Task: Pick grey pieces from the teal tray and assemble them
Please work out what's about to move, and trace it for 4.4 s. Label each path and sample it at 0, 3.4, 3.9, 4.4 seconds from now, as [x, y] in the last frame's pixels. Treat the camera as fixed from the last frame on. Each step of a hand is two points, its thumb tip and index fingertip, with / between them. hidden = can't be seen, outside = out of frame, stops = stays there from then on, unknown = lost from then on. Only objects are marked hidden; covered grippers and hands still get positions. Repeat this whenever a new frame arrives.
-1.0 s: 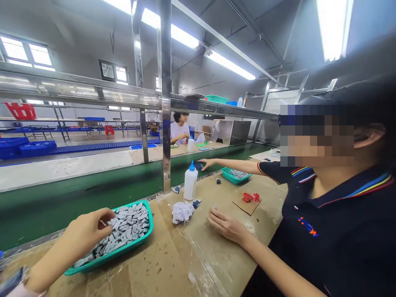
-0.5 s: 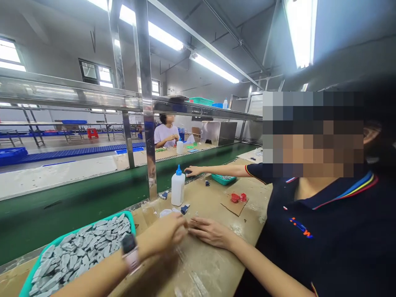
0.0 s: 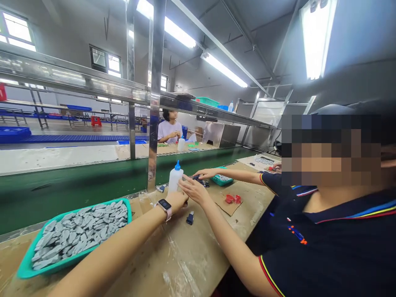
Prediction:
right hand: [188, 178]/[187, 176] [69, 276]/[75, 267] [104, 228]/[107, 222] [97, 218]/[105, 205]

